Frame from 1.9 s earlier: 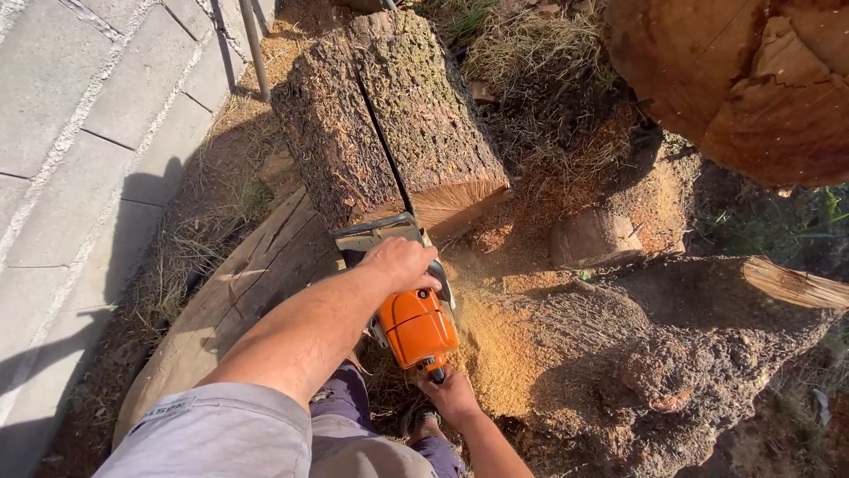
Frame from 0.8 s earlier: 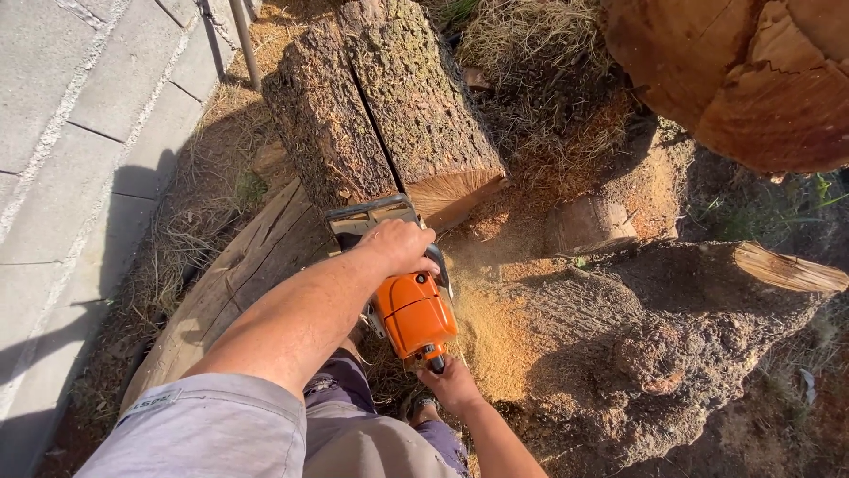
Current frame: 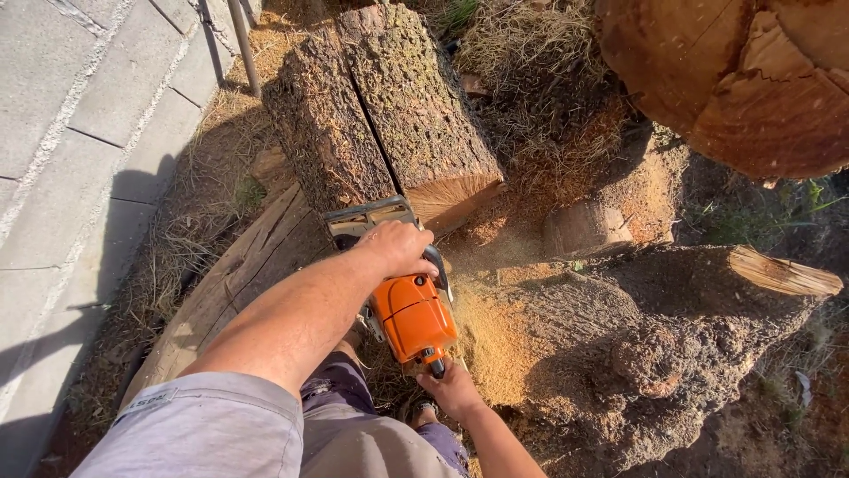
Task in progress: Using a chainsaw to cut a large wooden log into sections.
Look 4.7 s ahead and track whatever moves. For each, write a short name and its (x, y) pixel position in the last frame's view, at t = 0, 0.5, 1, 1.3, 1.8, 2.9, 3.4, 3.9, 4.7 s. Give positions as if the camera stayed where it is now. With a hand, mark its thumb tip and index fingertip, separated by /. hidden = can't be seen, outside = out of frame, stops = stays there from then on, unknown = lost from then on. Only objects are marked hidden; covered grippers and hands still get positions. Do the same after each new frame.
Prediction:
orange chainsaw: (405, 293) (404, 291) (404, 295) (412, 306) (421, 308) (423, 309) (425, 310) (421, 305) (419, 303)
left hand: (437, 277)/(422, 252) (434, 277)/(421, 251) (436, 280)/(419, 254) (442, 297)/(429, 273) (446, 300)/(434, 282) (449, 305)/(440, 285) (449, 305)/(439, 284) (451, 301)/(438, 282) (445, 296)/(433, 277)
right hand: (419, 377)/(422, 363) (418, 377)/(421, 364) (418, 378)/(418, 369) (425, 381)/(426, 360) (427, 369)/(432, 363) stops

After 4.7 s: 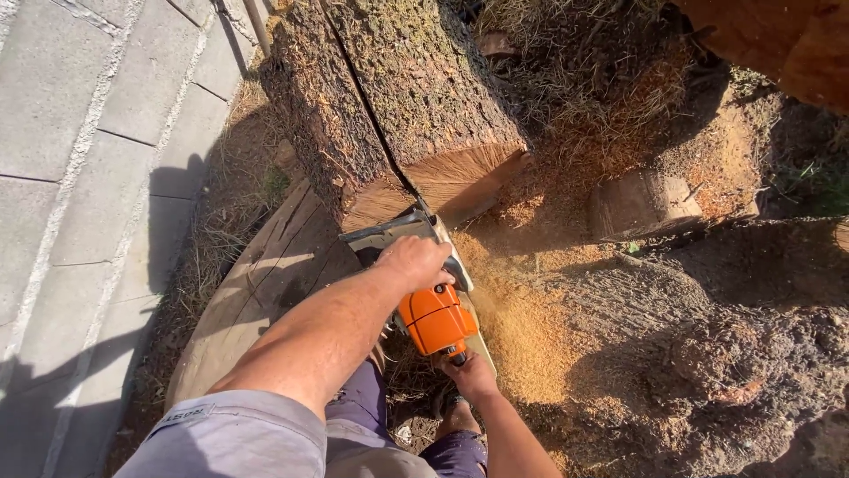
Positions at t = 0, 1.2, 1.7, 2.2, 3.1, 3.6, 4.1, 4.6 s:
orange chainsaw: (426, 295) (420, 294) (409, 292) (403, 289) (434, 297) stops
left hand: (450, 287)/(437, 266) (449, 280)/(431, 257) (441, 276)/(424, 249) (434, 275)/(419, 247) (460, 291)/(448, 274) stops
right hand: (440, 366)/(444, 351) (433, 375)/(441, 351) (421, 378)/(429, 346) (421, 381)/(427, 350) (445, 358)/(452, 351) stops

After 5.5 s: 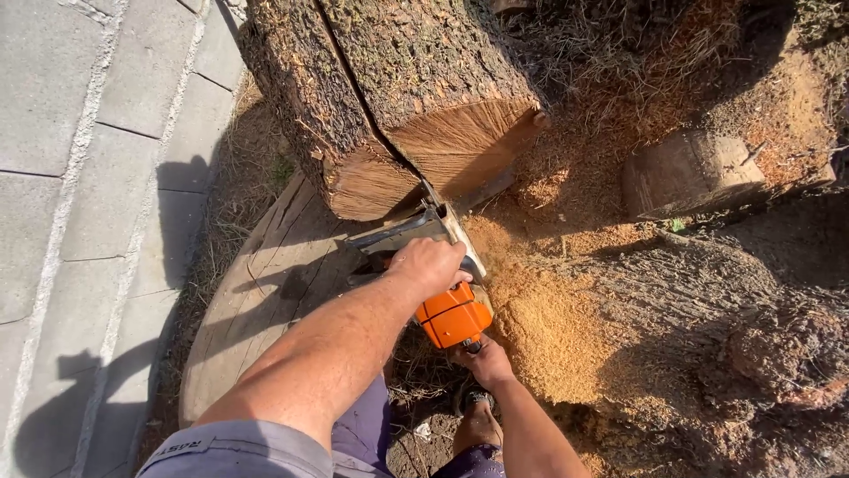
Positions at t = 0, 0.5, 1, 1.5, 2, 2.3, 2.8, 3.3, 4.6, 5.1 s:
orange chainsaw: (442, 292) (428, 290) (415, 283) (401, 275) (396, 272) (387, 269) (388, 266) (387, 268) (466, 419) (483, 449)
left hand: (468, 286)/(454, 262) (457, 281)/(440, 254) (443, 270)/(429, 242) (428, 259)/(414, 230) (413, 248)/(400, 218) (411, 244)/(398, 215) (409, 243)/(397, 215) (413, 248)/(400, 218) (508, 410)/(487, 370) (529, 460)/(507, 418)
right hand: (455, 360)/(453, 346) (445, 362)/(446, 352) (440, 371)/(438, 354) (422, 377)/(427, 359) (450, 391)/(426, 381) (411, 378)/(430, 350) (410, 379)/(432, 353) (410, 379)/(436, 334) outside outside

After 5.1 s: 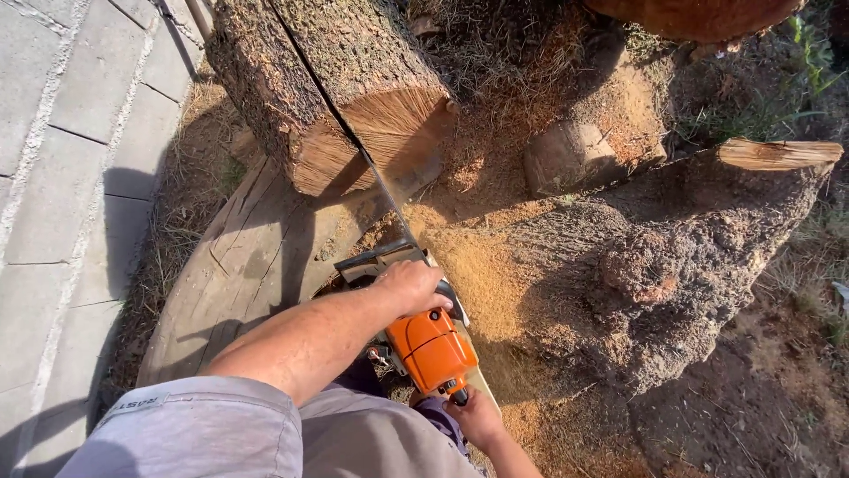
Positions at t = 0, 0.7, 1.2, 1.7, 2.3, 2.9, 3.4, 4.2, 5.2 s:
orange chainsaw: (423, 325) (437, 359) (415, 324) (345, 208) (380, 274) (424, 331) (431, 346) (429, 350) (366, 253)
left hand: (451, 310)/(436, 292) (470, 345)/(451, 324) (445, 307)/(432, 289) (373, 185)/(360, 170) (409, 253)/(394, 233) (454, 319)/(439, 299) (461, 337)/(444, 314) (458, 342)/(442, 318) (394, 233)/(378, 214)
right hand: (443, 405)/(446, 395) (460, 439)/(466, 431) (439, 405)/(446, 398) (372, 294)/(379, 276) (407, 353)/(407, 349) (447, 408)/(447, 397) (453, 424)/(454, 405) (451, 428)/(452, 413) (394, 335)/(398, 319)

